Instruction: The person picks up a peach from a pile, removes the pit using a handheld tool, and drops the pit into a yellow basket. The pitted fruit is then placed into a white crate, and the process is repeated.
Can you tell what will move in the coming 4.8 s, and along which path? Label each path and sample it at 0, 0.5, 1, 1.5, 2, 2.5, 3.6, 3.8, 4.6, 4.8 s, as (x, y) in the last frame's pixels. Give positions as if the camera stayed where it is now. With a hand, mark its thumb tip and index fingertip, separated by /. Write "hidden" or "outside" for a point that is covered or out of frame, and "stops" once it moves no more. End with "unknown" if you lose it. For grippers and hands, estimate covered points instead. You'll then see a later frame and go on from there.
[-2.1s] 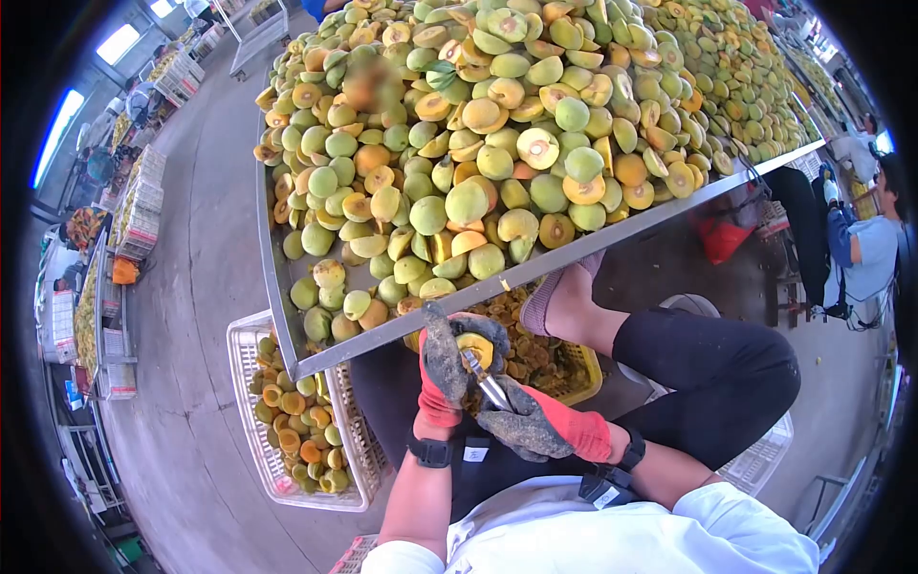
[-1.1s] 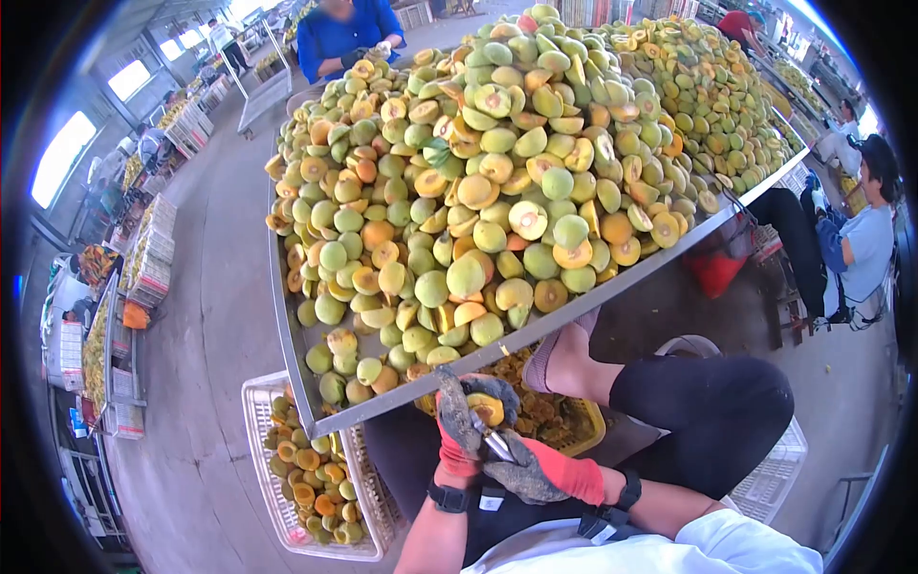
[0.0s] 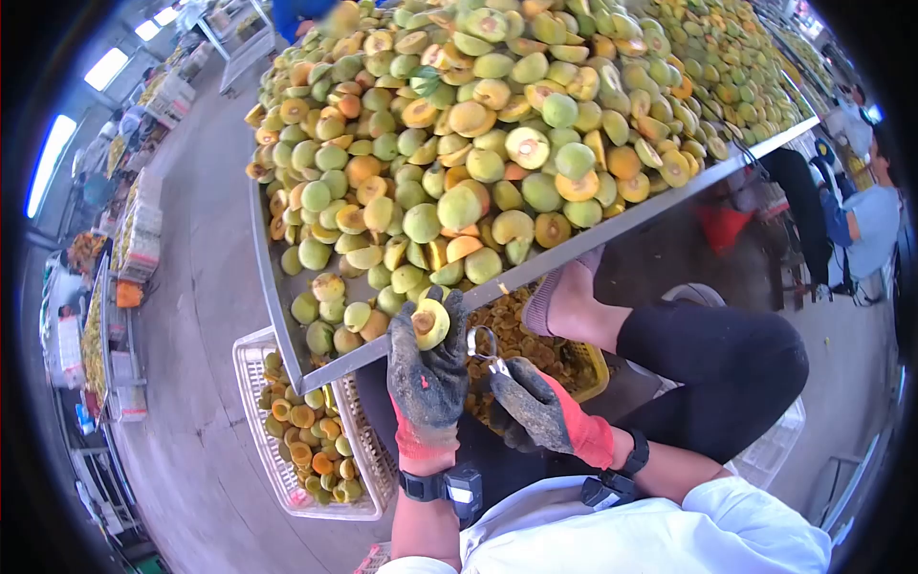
metal loop pitting tool: (492, 359) (506, 342) (488, 366) (524, 352) (513, 349) (536, 360) (514, 211) (514, 212) (524, 217) (528, 220)
yellow-green peach half: (430, 323) (443, 366) (457, 368) (435, 381) hidden hidden hidden hidden hidden hidden
small peach pit piece: (423, 321) (407, 336) (395, 335) (395, 335) (395, 335) hidden hidden hidden hidden hidden
left hand: (401, 326)/(423, 306) (410, 345)/(447, 337) (431, 358)/(441, 344) (399, 370)/(417, 355) (327, 368)/(295, 343) (484, 416)/(464, 376) (318, 320)/(300, 301) (330, 303)/(312, 285) (351, 117)/(319, 105) (355, 134)/(324, 110)
right hand: (501, 375)/(495, 389) (511, 364)/(501, 371) (504, 404)/(493, 379) (531, 357)/(514, 365) (537, 352)/(515, 354) (531, 394)/(537, 388) (541, 216)/(541, 207) (539, 223)/(537, 205) (542, 244)/(537, 205) (543, 245)/(539, 208)

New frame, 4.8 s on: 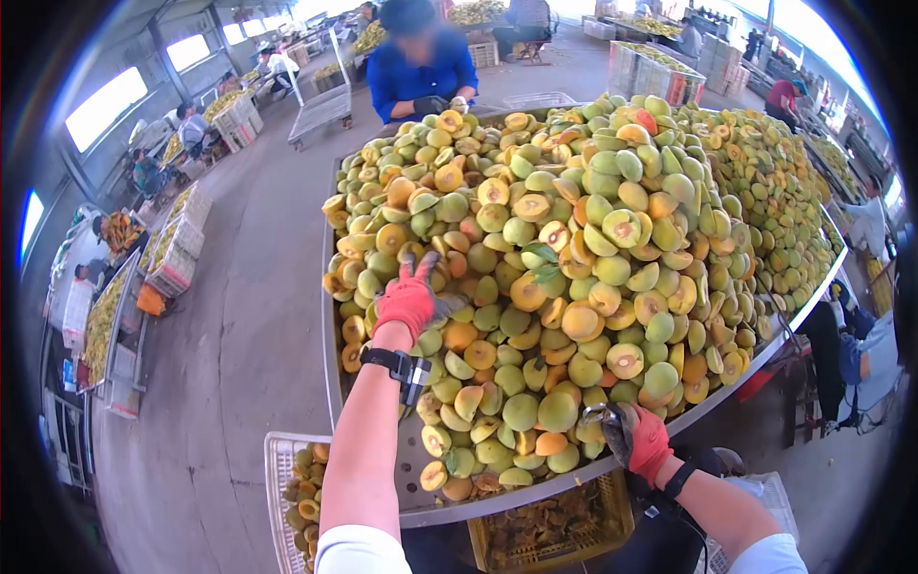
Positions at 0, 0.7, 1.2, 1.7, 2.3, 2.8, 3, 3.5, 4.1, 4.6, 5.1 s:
yellow peach half: hidden hidden hidden hidden hidden hidden hidden (333, 378) (283, 526) (435, 377) (444, 463)
left hand: (464, 302)/(428, 257) (430, 339)/(421, 326) (428, 292)/(394, 263) (468, 442)/(444, 395) (373, 349)/(369, 326) (354, 334)/(348, 314) (352, 341)/(347, 323) (345, 387)/(329, 371) (310, 533)/(292, 503) (453, 384)/(447, 371) (459, 477)/(447, 450)
right hand: (613, 438)/(616, 405) (611, 429)/(615, 406) (610, 434)/(615, 408) (618, 418)/(616, 405) (612, 428)/(616, 405) (614, 432)/(615, 408) (614, 430)/(616, 407) (618, 420)/(616, 410) (622, 421)/(620, 410) (613, 430)/(618, 407) (622, 420)/(619, 408)

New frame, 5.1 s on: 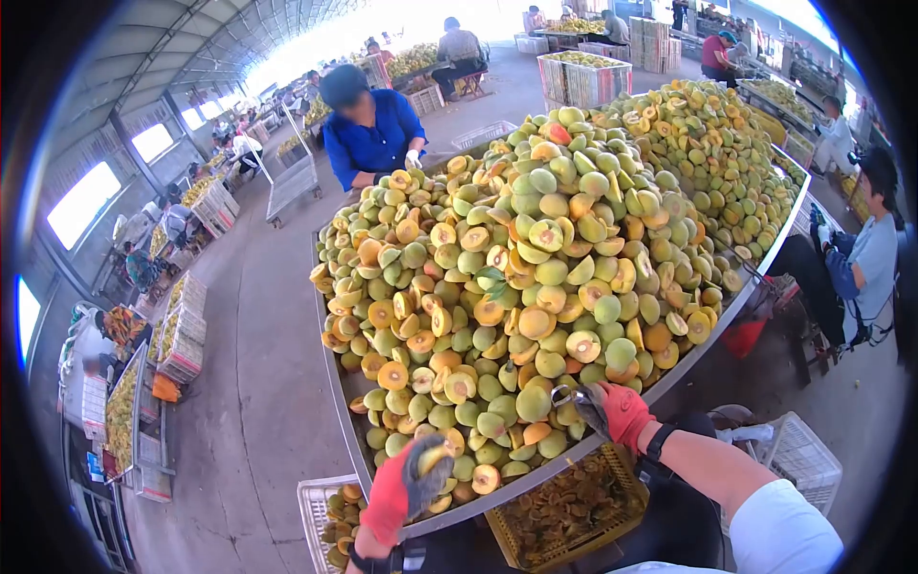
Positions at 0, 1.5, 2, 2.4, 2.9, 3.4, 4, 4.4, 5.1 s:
metal loop pitting tool: (574, 397) (536, 550) (532, 554) (539, 566) (541, 567) (539, 563) (523, 561) (538, 539) (584, 506)
yellow peach half: (435, 456) (511, 548) (510, 553) (520, 560) (520, 556) (526, 548) (506, 544) (480, 534) (534, 540)
left hand: (447, 464)/(438, 447) (466, 546)/(504, 525) (471, 557)/(499, 531) (503, 566)/(514, 540) (491, 557)/(519, 540) (497, 538)/(530, 531) (463, 541)/(508, 519) (467, 536)/(468, 508) (541, 543)/(531, 517)
right hand: (595, 398)/(593, 389) (567, 563)/(560, 547) (560, 568)/(559, 559) outside outside (559, 556)/outside outside (563, 564)/(559, 555) (591, 511)/(573, 519)

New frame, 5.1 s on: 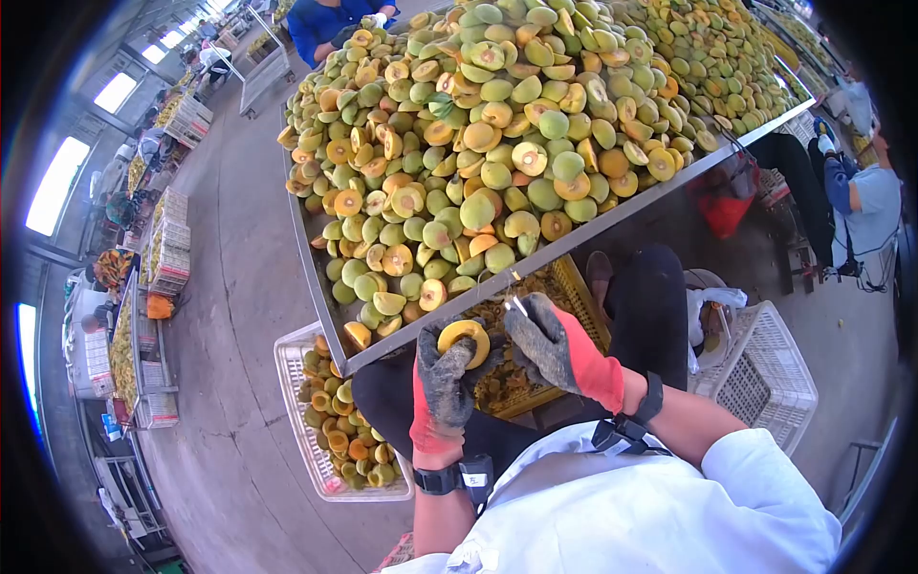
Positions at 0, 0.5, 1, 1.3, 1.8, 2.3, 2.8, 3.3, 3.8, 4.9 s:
metal loop pitting tool: (516, 304) (494, 334) (506, 327) (524, 324) (531, 330) (535, 332) (538, 319) (481, 344) (483, 358) (483, 357)
yellow peach half: (463, 343) (466, 340) (470, 360) (362, 395) hidden hidden hidden hidden hidden hidden
yellow peach half: hidden hidden hidden hidden hidden hidden (388, 261) (437, 346) (449, 356) (454, 328)
left hand: (469, 345)/(462, 318) (471, 351)/(464, 321) (473, 365)/(466, 343) (363, 404)/(355, 378) (382, 274)/(378, 264) (401, 269)/(381, 245) (401, 264)/(390, 253) (422, 335)/(413, 308) (422, 351)/(390, 326) (401, 315)/(453, 303)
right hand: (523, 309)/(506, 323) (518, 363)/(514, 349) (530, 337)/(531, 340) (541, 322)/(524, 335) (540, 337)/(532, 341) (549, 331)/(534, 347) (546, 335)/(544, 336) (493, 370)/(494, 357) (509, 376)/(507, 363) (493, 384)/(490, 387)

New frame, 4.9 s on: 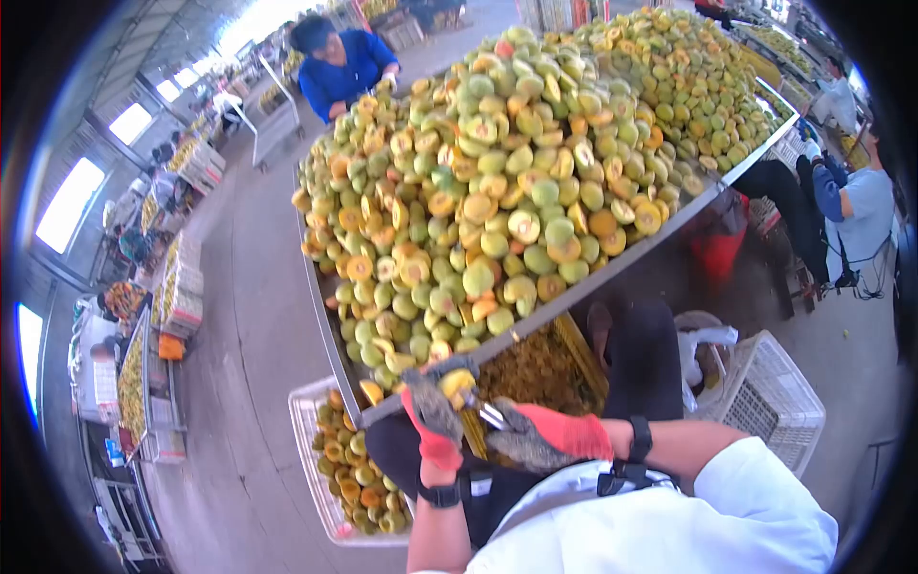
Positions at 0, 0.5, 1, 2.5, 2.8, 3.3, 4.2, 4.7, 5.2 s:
metal loop pitting tool: (483, 410) (480, 413) (472, 415) (469, 427) (474, 429) (468, 426) (504, 393) (502, 399) (540, 378)
yellow peach half: (458, 386) (455, 386) (447, 388) (448, 405) (456, 408) (448, 397) (478, 403) (486, 417) (317, 449)
left hand: (411, 376)/(456, 364) (419, 381)/(452, 367) (408, 383)/(445, 369) (404, 376)/(460, 386) (423, 366)/(472, 395) (401, 380)/(456, 376) (483, 405)/(476, 387) (486, 413)/(487, 407) (326, 443)/(312, 433)
right hand: (492, 433)/(490, 436) (487, 411)/(474, 439) (475, 434)/(480, 441) (476, 455)/(480, 449) (482, 456)/(486, 450) (489, 443)/(482, 452) (518, 405)/(511, 405) (535, 417)/(525, 401) (551, 370)/(538, 383)

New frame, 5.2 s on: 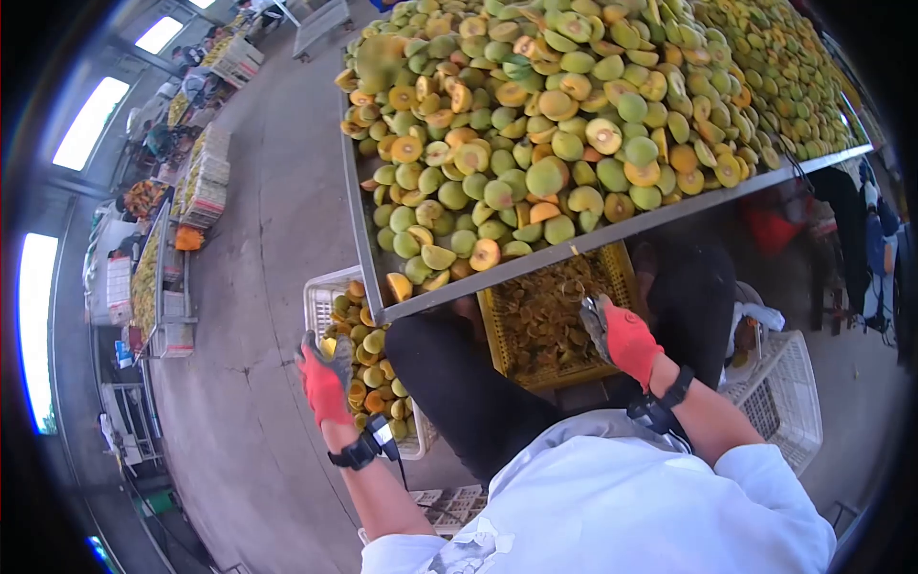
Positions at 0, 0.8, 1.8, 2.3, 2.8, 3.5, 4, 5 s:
metal loop pitting tool: (590, 304) (579, 306) (561, 310) (558, 301) (558, 305) (566, 296) (535, 331) (517, 349)
orange peach half: (399, 287) (400, 281) (541, 337) (544, 328) (548, 329) (496, 330) (519, 342) (487, 333)
left hand: (340, 341)/(325, 328) (403, 284)/(395, 266) (554, 325)/(544, 304) (541, 314)/(546, 303) (536, 317)/(549, 305) (439, 315)/(492, 288) (471, 310)/(521, 296) (426, 318)/(483, 297)
right hand: (604, 299)/(587, 309) (582, 325)/(581, 322) (552, 342)/(552, 317) (557, 330)/(560, 314) (560, 327)/(564, 318) (565, 325)/(566, 308) (541, 354)/(535, 322) (535, 380)/(536, 361)

